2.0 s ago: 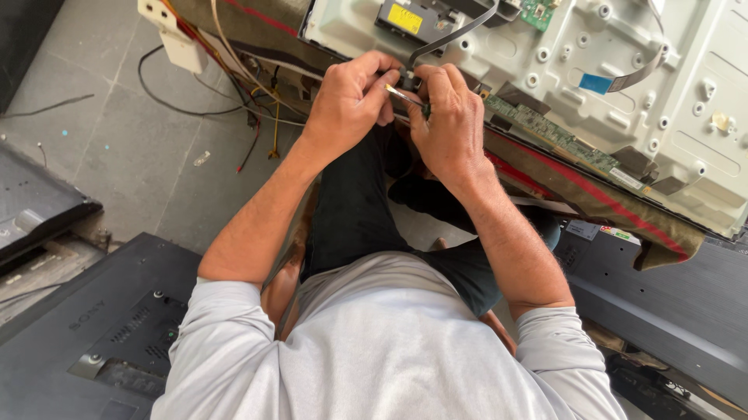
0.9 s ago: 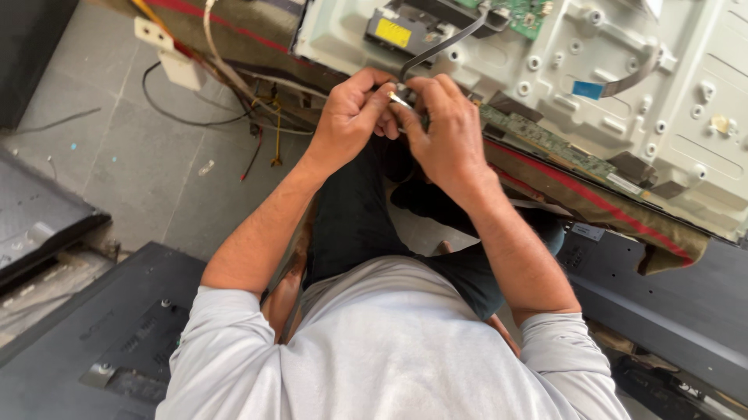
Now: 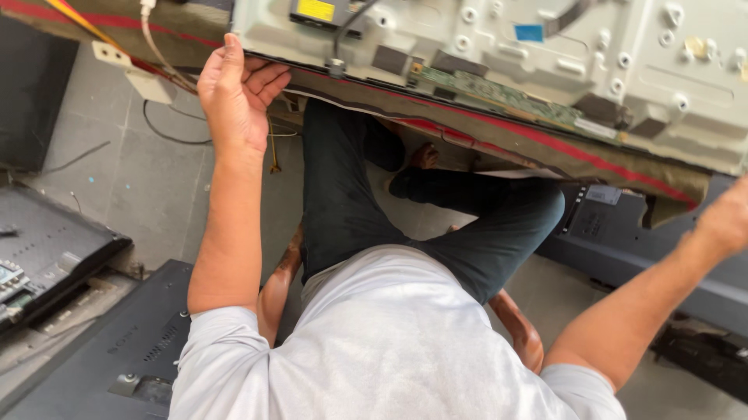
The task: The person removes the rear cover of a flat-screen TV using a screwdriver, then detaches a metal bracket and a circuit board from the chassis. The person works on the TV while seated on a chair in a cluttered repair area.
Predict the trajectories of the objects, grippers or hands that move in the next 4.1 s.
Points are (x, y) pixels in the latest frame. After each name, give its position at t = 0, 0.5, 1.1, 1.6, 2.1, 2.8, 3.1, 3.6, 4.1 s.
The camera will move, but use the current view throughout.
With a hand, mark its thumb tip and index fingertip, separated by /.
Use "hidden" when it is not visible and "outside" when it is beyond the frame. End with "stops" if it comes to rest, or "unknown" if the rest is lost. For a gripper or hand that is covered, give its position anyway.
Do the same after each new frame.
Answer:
flat-screen TV with exposed metal chassis: (526, 52) (460, 91) (430, 129) (425, 129) (427, 133) (353, 129) (351, 127) (397, 136) (414, 140)
green-handled screwdriver: (696, 184) (723, 217) (590, 224) (582, 224) (572, 245) (645, 248) (601, 225) (536, 191) (549, 184)
left hand: (231, 40)/(250, 48) (221, 89)/(214, 72) (395, 172)/(399, 162) (427, 178)/(434, 173) (458, 183)/(467, 178) (484, 177)/(498, 176) (488, 175)/(502, 176) (489, 185)/(504, 179) (486, 194)/(501, 186)
right hand: (741, 171)/(720, 174) (725, 206)/(707, 205) (612, 218)/(578, 220) (605, 221)/(573, 220) (579, 239)/(584, 221) (611, 219)/(583, 209) (554, 190)/(545, 185) (549, 183)/(547, 184) (536, 183)/(545, 177)

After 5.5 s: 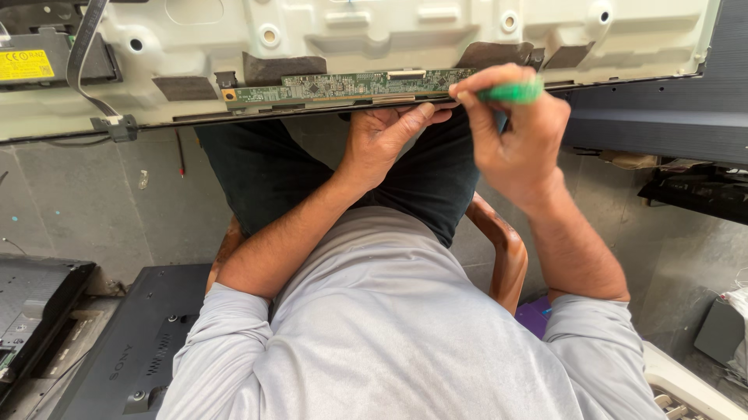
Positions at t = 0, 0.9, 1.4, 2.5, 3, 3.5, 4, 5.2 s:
flat-screen TV with exposed metal chassis: (339, 47) (344, 36) (333, 32) (334, 33) (334, 35) (337, 40) (340, 40) (339, 24)
green-handled screwdriver: (500, 93) (547, 91) (620, 62) (606, 53) (611, 68) (603, 102) (553, 88) (645, 91)
left hand: (426, 110)/(438, 90) (430, 102)/(440, 86) (416, 104)/(425, 91) (413, 108)/(422, 95) (416, 107)/(425, 95) (447, 104)/(456, 87) (449, 105)/(459, 87) (450, 105)/(462, 90)
right hand: (462, 87)/(472, 81) (511, 80)/(524, 75) (576, 65)/(586, 62) (574, 57)/(581, 56) (567, 73)/(571, 70) (559, 88)/(570, 82) (510, 87)/(519, 78) (598, 80)/(603, 78)

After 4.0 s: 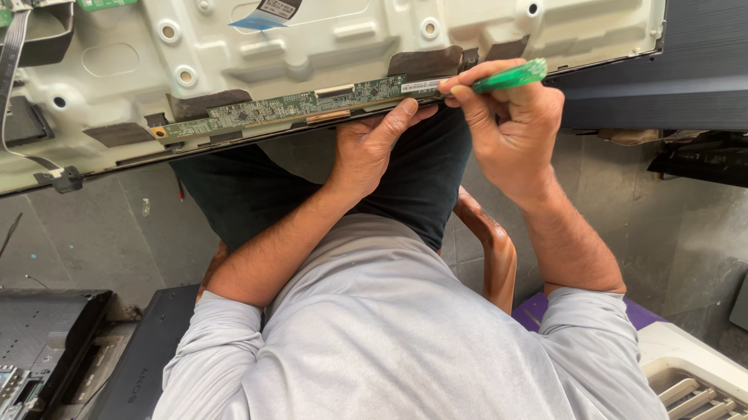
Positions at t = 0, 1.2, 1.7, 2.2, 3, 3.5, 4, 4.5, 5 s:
flat-screen TV with exposed metal chassis: (286, 58) (281, 44) (283, 40) (286, 41) (323, 16) (340, 6) stops
green-handled screwdriver: (497, 81) (592, 72) (609, 48) (574, 41) (677, 35) (657, 34) (663, 28) (640, 70) (655, 68)
left hand: (406, 107)/(413, 89) (407, 107)/(417, 91) (405, 112)/(413, 99) (405, 115)/(413, 98) (453, 101)/(464, 82) (507, 86)/(519, 62) (509, 88)/(522, 64) (507, 91)/(521, 69) (508, 92)/(519, 73)
right hand: (455, 85)/(462, 75) (543, 66)/(548, 64) (569, 53)/(576, 47) (558, 47)/(559, 49) (669, 28)/(661, 29) (634, 34)/(636, 36) (631, 34)/(632, 42) (602, 62)/(615, 59) (622, 58)/(628, 56)

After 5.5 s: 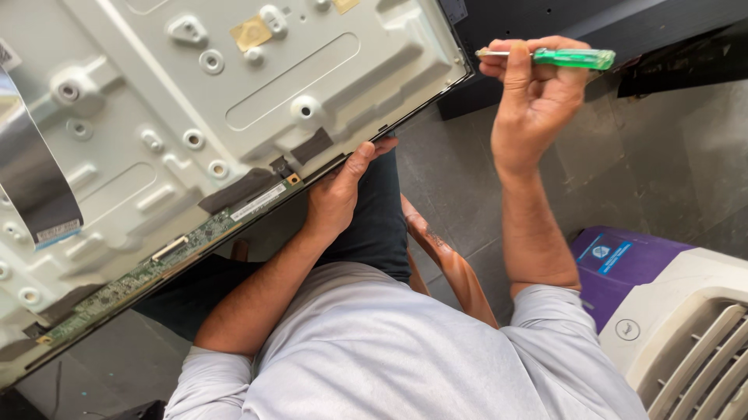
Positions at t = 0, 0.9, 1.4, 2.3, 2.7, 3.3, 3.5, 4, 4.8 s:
flat-screen TV with exposed metal chassis: (175, 128) (173, 130) (176, 132) (158, 134) (141, 128) (136, 123) (135, 122) (114, 110) (83, 96)
green-handled screwdriver: (549, 57) (503, 117) (497, 118) (521, 26) outside outside outside outside hidden
left hand: (364, 147)/(374, 126) (388, 129)/(399, 101) (392, 126)/(406, 101) (400, 123)/(408, 105) (396, 147)/(400, 132) (407, 145)/(409, 130) (407, 144)/(414, 130) (402, 144)/(416, 126) (404, 150)/(422, 134)
right hand: (519, 46)/(533, 42) (480, 90)/(494, 94) (479, 83)/(486, 86) (510, 29)/(496, 31) outside outside outside outside outside

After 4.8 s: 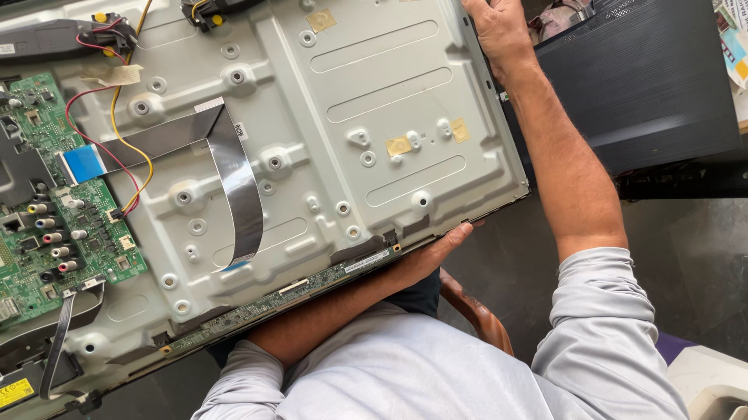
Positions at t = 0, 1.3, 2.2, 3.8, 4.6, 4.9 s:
flat-screen TV with exposed metal chassis: (222, 152) (199, 165) (220, 164) (273, 187) (279, 224) (279, 224)
left hand: (467, 229)/(480, 218) (421, 252)/(434, 238) (437, 253)/(441, 260) (288, 267)/(291, 255) (217, 289)/(226, 273) (221, 290)/(225, 274)
right hand: outside/(472, 18) outside outside unknown

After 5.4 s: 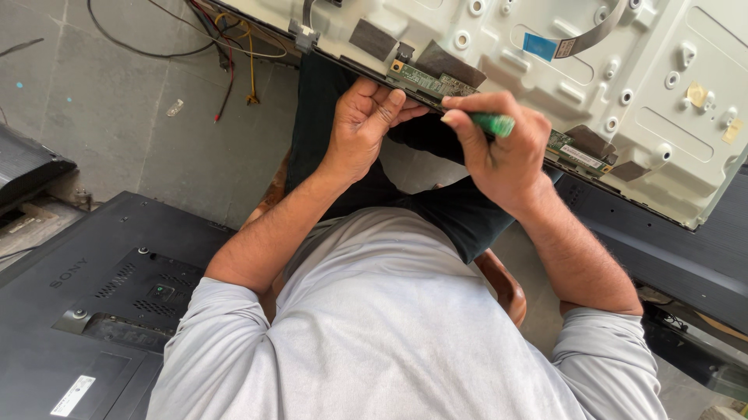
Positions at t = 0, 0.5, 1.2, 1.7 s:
flat-screen TV with exposed metal chassis: (584, 70) (566, 41) (554, 13) outside
green-handled screwdriver: (484, 121) (510, 105) (406, 20) outside
left hand: (398, 94)/(409, 83) (361, 75)/(369, 62) (355, 68)/(356, 41) (285, 46)/(282, 40)
right hand: (445, 112)/(460, 106) (476, 89)/(479, 86) (375, 18)/(383, 21) (383, 16)/(376, 16)

